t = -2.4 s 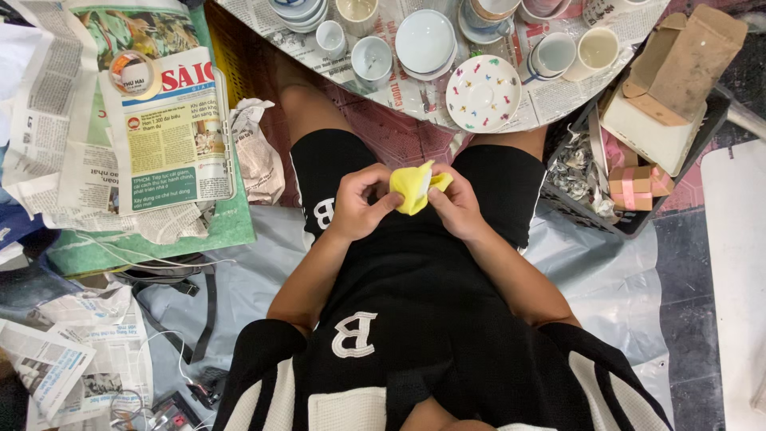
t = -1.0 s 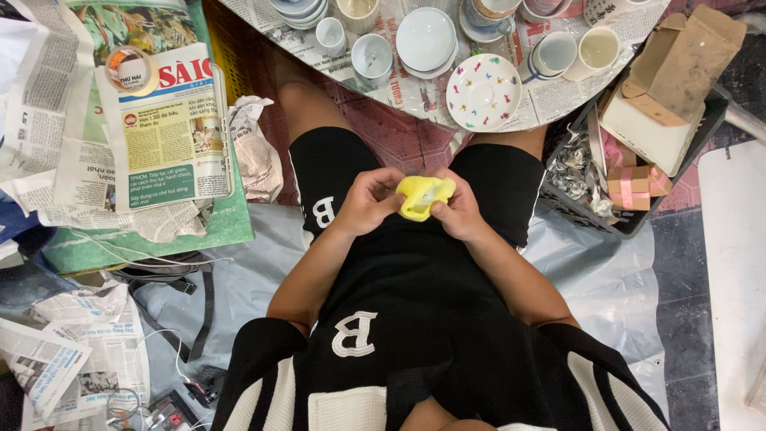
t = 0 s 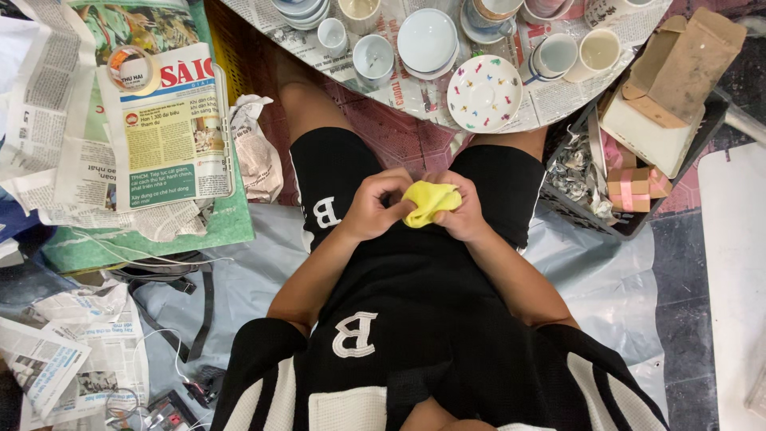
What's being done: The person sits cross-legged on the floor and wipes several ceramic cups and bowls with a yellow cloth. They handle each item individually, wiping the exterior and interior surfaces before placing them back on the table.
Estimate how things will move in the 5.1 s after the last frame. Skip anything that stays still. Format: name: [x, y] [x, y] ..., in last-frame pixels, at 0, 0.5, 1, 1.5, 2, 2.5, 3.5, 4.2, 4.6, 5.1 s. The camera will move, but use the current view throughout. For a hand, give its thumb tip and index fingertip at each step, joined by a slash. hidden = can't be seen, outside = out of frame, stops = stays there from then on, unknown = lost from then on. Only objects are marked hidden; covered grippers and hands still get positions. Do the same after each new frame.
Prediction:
yellow cloth: [430, 201] [426, 187] [429, 193] [413, 176] [424, 196] [409, 186] [420, 195] [417, 189] [411, 197] [408, 178]
small square blue-and-white ceramic dish: [432, 190] [437, 186] [422, 177] [408, 168] [412, 180] [415, 193] [418, 199] [420, 195] [414, 201] [411, 194]
left hand: [416, 207]/[411, 200] [410, 189]/[414, 186] [421, 198]/[419, 201] [387, 166]/[408, 155] [423, 199]/[432, 189] [393, 185]/[412, 177] [410, 201]/[417, 189] [405, 190]/[414, 177] [406, 190]/[414, 191] [397, 170]/[408, 164]
right hand: [440, 220]/[431, 200] [449, 190]/[430, 184] [441, 183]/[430, 184] [440, 182]/[429, 163] [429, 180]/[436, 192] [426, 203]/[423, 174] [440, 199]/[432, 190] [438, 197]/[425, 185] [416, 216]/[414, 203] [429, 194]/[418, 178]

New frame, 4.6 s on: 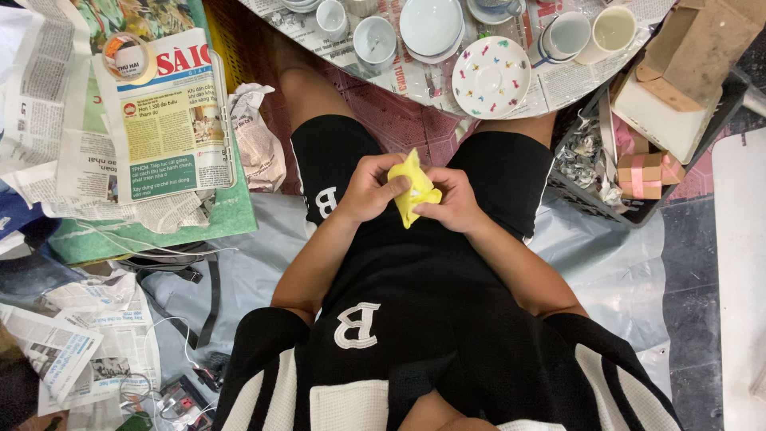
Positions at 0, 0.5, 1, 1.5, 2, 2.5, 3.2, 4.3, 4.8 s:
yellow cloth: [412, 188] [408, 168] [420, 165] [419, 175] [408, 170] [418, 195] [367, 151] [390, 168] [381, 132]
small square blue-and-white ceramic dish: [414, 192] [412, 185] [418, 173] [412, 178] [405, 182] [384, 168] hidden outside hidden
left hand: [406, 181]/[414, 182] [397, 159]/[408, 154] [411, 165]/[413, 156] [414, 181]/[410, 172] [404, 183]/[399, 165] [364, 161]/[374, 164] [391, 165]/[390, 153] outside outside
right hand: [416, 207]/[414, 194] [430, 184]/[419, 168] [444, 178]/[432, 164] [431, 185]/[427, 179] [424, 184]/[416, 162] [463, 154]/[449, 155] [399, 183]/[386, 150] [427, 119]/[416, 127] [425, 93]/[412, 103]

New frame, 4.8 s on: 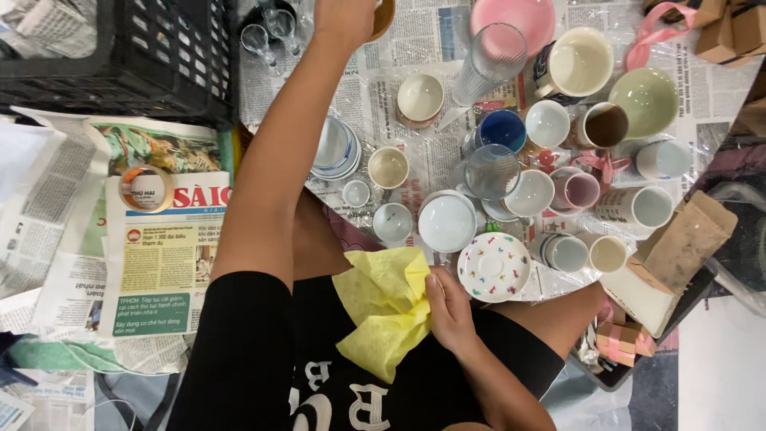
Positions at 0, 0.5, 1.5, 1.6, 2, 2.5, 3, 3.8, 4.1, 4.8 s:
yellow cloth: [385, 306] [398, 293] [396, 323] [408, 311] [505, 331] [379, 397] [510, 356] [411, 373] [430, 375] [448, 373]
red and cream ceramic cup: [420, 97] [420, 97] [376, 155] [359, 202] [377, 335] [390, 400] [413, 429] [415, 405] [415, 397] [435, 396]
right hand: [432, 277]/[419, 278] [446, 274]/[427, 270] [454, 294]/[434, 289] [466, 297]/[448, 288] [552, 380]/[548, 339] [430, 424]/[425, 405] [578, 372]/[563, 339] outside/[426, 427] [433, 428]/[428, 417] [444, 399]/[428, 380]

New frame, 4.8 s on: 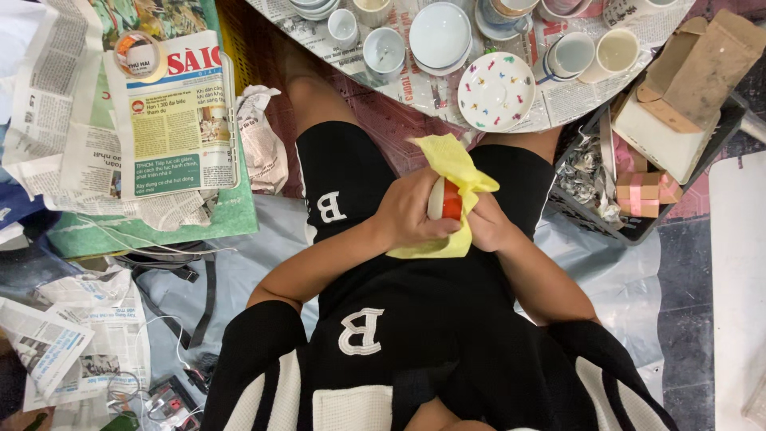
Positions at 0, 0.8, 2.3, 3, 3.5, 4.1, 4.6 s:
yellow cloth: [456, 180] [479, 172] [440, 184] [437, 183] [451, 156] [412, 171] [419, 179]
red and cream ceramic cup: [444, 200] [457, 196] [433, 216] [435, 214] [444, 184] hidden hidden
left hand: [461, 228]/[452, 175] [446, 217]/[457, 158] [428, 211]/[424, 189] [434, 230]/[436, 191] [434, 213]/[450, 168] [420, 183]/[433, 158] [438, 202]/[441, 171]
right hand: [454, 205]/[437, 191] [483, 183]/[463, 164] [441, 212]/[423, 195] [446, 212]/[426, 196] [458, 171]/[437, 154] [424, 204]/[434, 154] [436, 206]/[433, 163]

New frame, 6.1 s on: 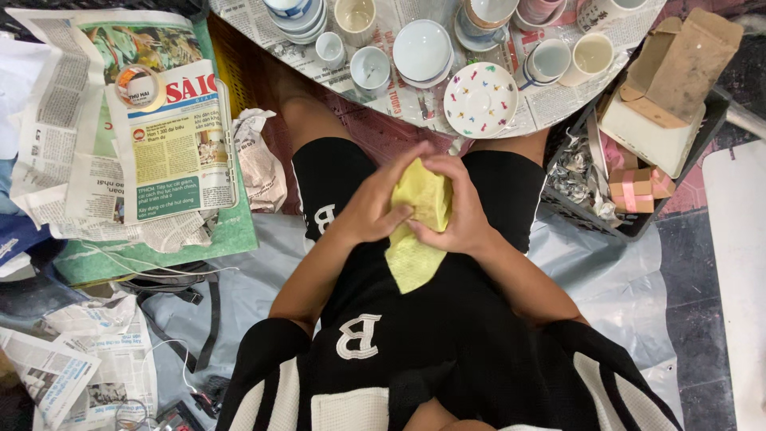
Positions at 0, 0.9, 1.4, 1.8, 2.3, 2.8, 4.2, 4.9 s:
yellow cloth: [418, 218] [427, 203] [393, 187] [412, 188] [433, 217] [417, 247] [415, 209] [424, 145]
left hand: [411, 210]/[420, 144] [432, 210]/[431, 158] [370, 170]/[404, 144] [413, 197]/[405, 157] [423, 217]/[433, 205] [409, 246]/[419, 239] [410, 210]/[422, 183] [407, 159]/[419, 148]
right hand: [410, 222]/[428, 164] [442, 213]/[442, 160] [397, 203]/[410, 167] [440, 195]/[434, 192] [473, 184]/[455, 190] [442, 242]/[423, 223] [455, 192]/[431, 176] [450, 137]/[428, 124]

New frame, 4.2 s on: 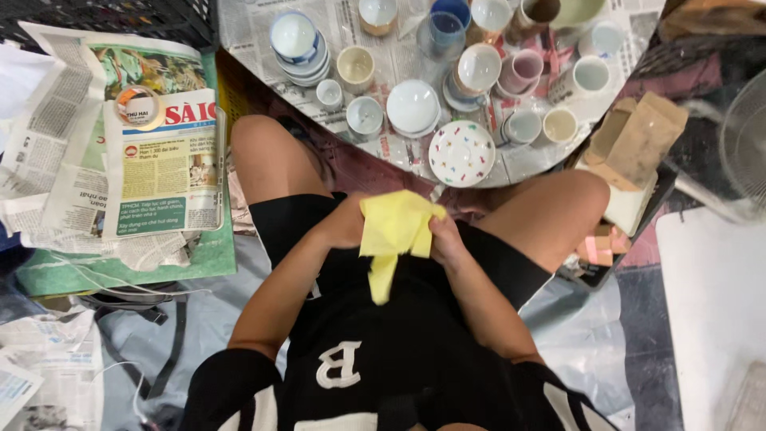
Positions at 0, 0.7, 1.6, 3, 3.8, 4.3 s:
yellow cloth: [396, 230] [405, 170] [413, 187] [403, 166] [397, 148] [396, 131]
red and cream ceramic cup: hidden [406, 182] hidden [407, 192] [399, 169] [405, 165]
left hand: [392, 231]/[403, 205] [389, 183]/[400, 173] [403, 193]/[409, 175] [383, 167]/[402, 171] [368, 157]/[388, 143] [379, 163]/[392, 158]
right hand: [434, 215]/[411, 200] [429, 164]/[409, 152] [430, 180]/[417, 169] [442, 162]/[429, 156] [442, 159]/[425, 151] [440, 176]/[430, 174]

